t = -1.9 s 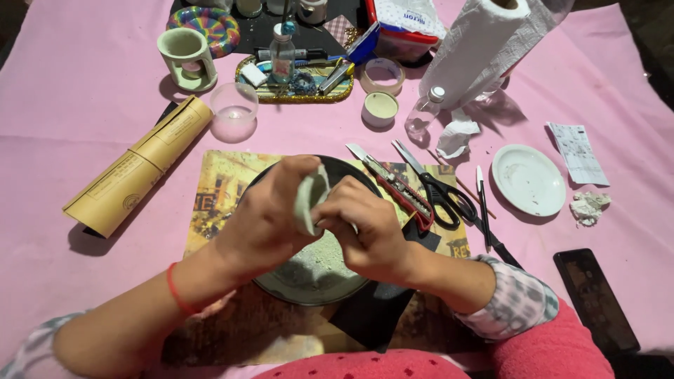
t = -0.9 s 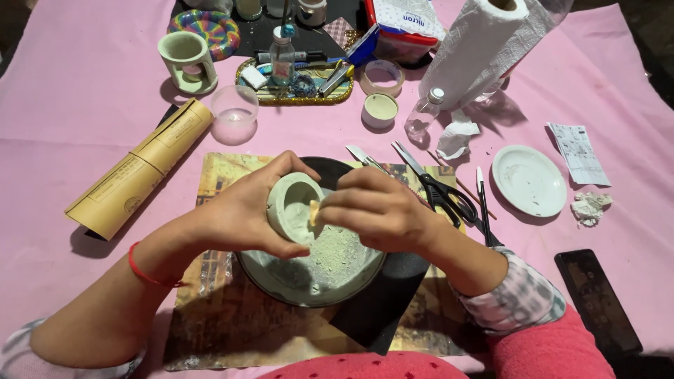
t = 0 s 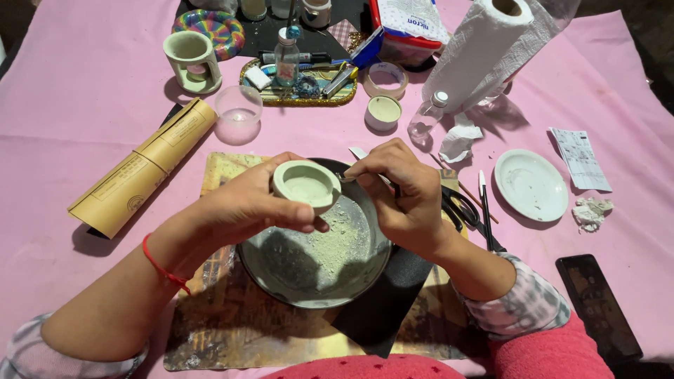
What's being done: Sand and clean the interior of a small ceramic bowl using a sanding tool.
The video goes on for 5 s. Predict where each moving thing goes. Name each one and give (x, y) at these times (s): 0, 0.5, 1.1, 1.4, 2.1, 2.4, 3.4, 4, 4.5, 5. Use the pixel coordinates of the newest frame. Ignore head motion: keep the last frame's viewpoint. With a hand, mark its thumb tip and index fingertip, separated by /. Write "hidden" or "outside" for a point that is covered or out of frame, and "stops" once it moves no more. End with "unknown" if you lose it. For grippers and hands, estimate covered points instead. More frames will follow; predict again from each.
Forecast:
small pale green ceramic bowl: (306, 186) (315, 207) (318, 211) (320, 213) (316, 209) (316, 209) (317, 213) (326, 216) (325, 220) (324, 225)
small folded piece of sandpaper: (347, 177) (320, 197) (316, 209) (319, 208) (316, 202) (315, 203) hidden (335, 191) (322, 214) (318, 222)
left hand: (308, 212)/(323, 179) (330, 254)/(324, 180) (336, 248)/(332, 181) (338, 247)/(334, 181) (335, 246)/(330, 177) (335, 246)/(330, 177) (334, 249)/(332, 181) (331, 261)/(336, 191) (338, 270)/(338, 191) (334, 266)/(338, 196)
right hand: (363, 177)/(353, 174) (341, 200)/(331, 191) (345, 224)/(321, 210) (341, 218)/(322, 206) (343, 223)/(319, 206) (345, 222)/(319, 207) (344, 220)/(319, 207) (352, 201)/(345, 191) (342, 221)/(332, 213) (344, 236)/(314, 225)

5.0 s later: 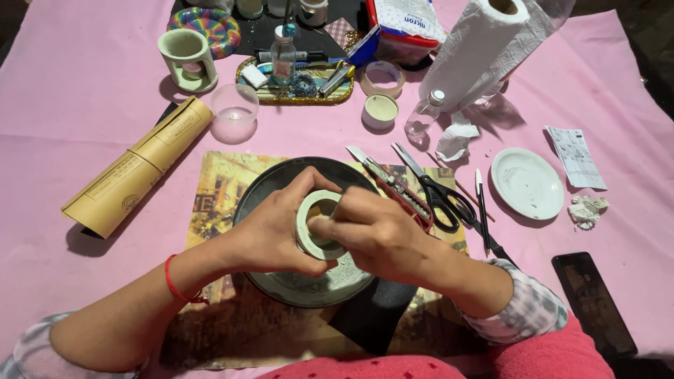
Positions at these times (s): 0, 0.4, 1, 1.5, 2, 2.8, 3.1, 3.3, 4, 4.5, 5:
small pale green ceramic bowl: (321, 224) (321, 221) (319, 227) (319, 230) (318, 229) (314, 227) (311, 215) (313, 217) stops
small folded piece of sandpaper: (315, 221) (320, 212) (314, 228) (315, 228) (313, 224) (343, 180) (340, 187) (340, 190) (349, 197) (320, 212) (317, 225)
left hand: (332, 266)/(335, 195) (330, 262)/(334, 190) (325, 267)/(332, 198) (318, 274)/(333, 205) (319, 269)/(332, 206) (308, 273)/(327, 201) (305, 258)/(328, 192) (309, 261)/(331, 196) (316, 262)/(337, 193) (328, 264)/(331, 194) (325, 260)/(332, 191)
right hand: (342, 235)/(311, 224) (348, 227)/(323, 216) (347, 239)/(311, 235) (348, 240)/(315, 240) (349, 234)/(315, 229) (354, 178)/(365, 180) (353, 196)/(353, 197) (348, 205)/(359, 204) (342, 219)/(358, 207) (338, 228)/(324, 219) (342, 232)/(319, 222)

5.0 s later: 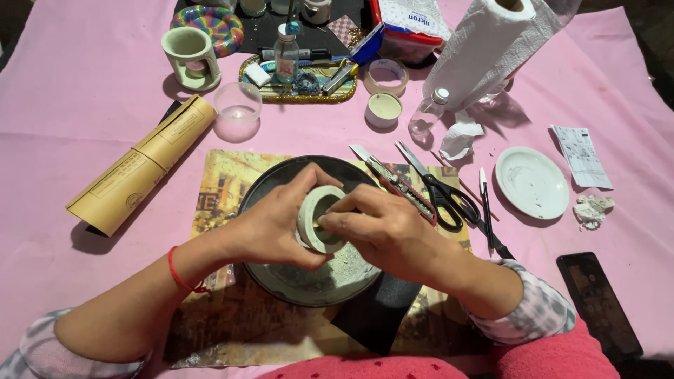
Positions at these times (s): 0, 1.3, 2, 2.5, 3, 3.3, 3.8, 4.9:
right hand: (346, 231)/(323, 221) (332, 228)/(322, 220) (336, 216)/(326, 213) (337, 231)/(323, 225) (337, 217)/(325, 211) (337, 213)/(329, 203) (333, 229)/(324, 223) (335, 219)/(325, 211)

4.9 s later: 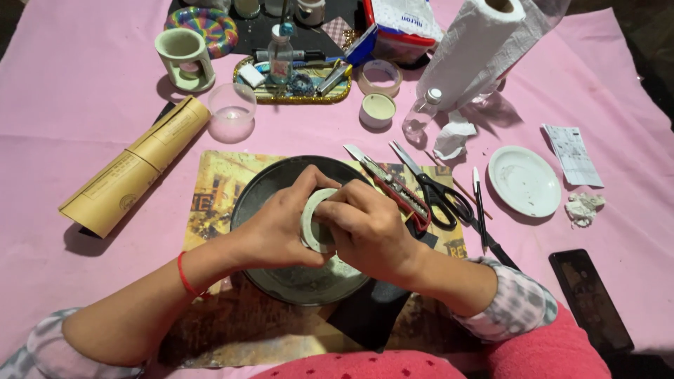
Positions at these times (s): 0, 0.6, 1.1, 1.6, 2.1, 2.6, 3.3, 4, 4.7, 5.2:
small pale green ceramic bowl: (317, 220) (316, 216) (319, 216) (328, 233) (304, 205) (295, 207) (308, 217) (310, 225) (306, 209) (316, 221)
small folded piece of sandpaper: hidden hidden (325, 202) (370, 191) (373, 182) (352, 180) (370, 179) (329, 199) (361, 182) (322, 217)
left hand: (327, 254)/(334, 188) (325, 253)/(331, 185) (326, 254)/(330, 186) (316, 276)/(347, 207) (313, 237)/(309, 177) (310, 232)/(301, 197) (319, 245)/(293, 214) (321, 254)/(314, 216) (295, 159)/(343, 199) (302, 176)/(336, 212)
right hand: (329, 218)/(319, 210) (327, 220)/(315, 216) (339, 208)/(331, 201) (361, 204)/(366, 190) (358, 196)/(365, 182) (340, 190)/(342, 182) (370, 180)/(371, 173) (332, 189)/(327, 190) (349, 190)/(355, 179) (329, 227)/(327, 216)

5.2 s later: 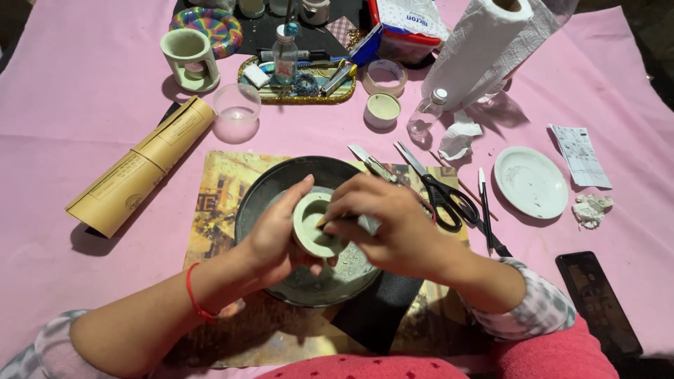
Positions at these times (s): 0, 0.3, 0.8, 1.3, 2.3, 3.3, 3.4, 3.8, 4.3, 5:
small folded piece of sandpaper: (325, 221) (318, 237) (315, 232) (317, 243) (316, 228) (327, 227) (324, 243) (322, 224) (321, 240) (325, 228)
left hand: (306, 178)/(340, 215) (315, 189)/(343, 226) (307, 182)/(332, 206) (307, 184)/(334, 202) (311, 190)/(330, 213) (314, 194)/(336, 213) (310, 194)/(330, 213) (312, 193)/(329, 210) stops
right hand: (332, 231)/(330, 220) (329, 244)/(315, 235) (329, 234)/(315, 225) (327, 242)/(313, 234) (329, 232)/(316, 220) (326, 229)/(317, 212) (317, 242)/(312, 230) (327, 226)/(318, 212) (316, 243)/(312, 227) (323, 230)/(317, 210)

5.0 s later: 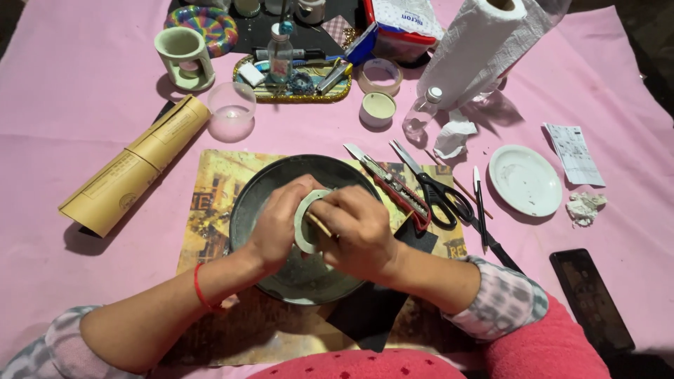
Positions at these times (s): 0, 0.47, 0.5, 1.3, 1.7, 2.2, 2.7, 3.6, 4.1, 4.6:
small pale green ceramic bowl: (311, 220) (310, 217) (310, 218) (308, 221) (310, 217) (309, 220) (309, 215) (303, 193) (310, 207) (317, 218)
small folded piece of sandpaper: (319, 224) (314, 234) (312, 237) (317, 223) (312, 235) (317, 222) (319, 214) (365, 176) (371, 176) (332, 209)
left hand: (304, 185)/(325, 206) (302, 184)/(320, 205) (300, 183)/(318, 203) (306, 185)/(325, 208) (303, 184)/(320, 203) (306, 187)/(324, 208) (303, 181)/(321, 204) (321, 189)/(315, 174) (312, 176)/(327, 187) (306, 175)/(334, 201)
right hand: (318, 226)/(311, 206) (314, 234)/(306, 216) (312, 238)/(304, 222) (312, 224)/(308, 206) (310, 237)/(304, 220) (313, 226)/(309, 206) (312, 217)/(311, 198) (347, 180)/(352, 172) (355, 178)/(361, 169) (325, 214)/(320, 202)

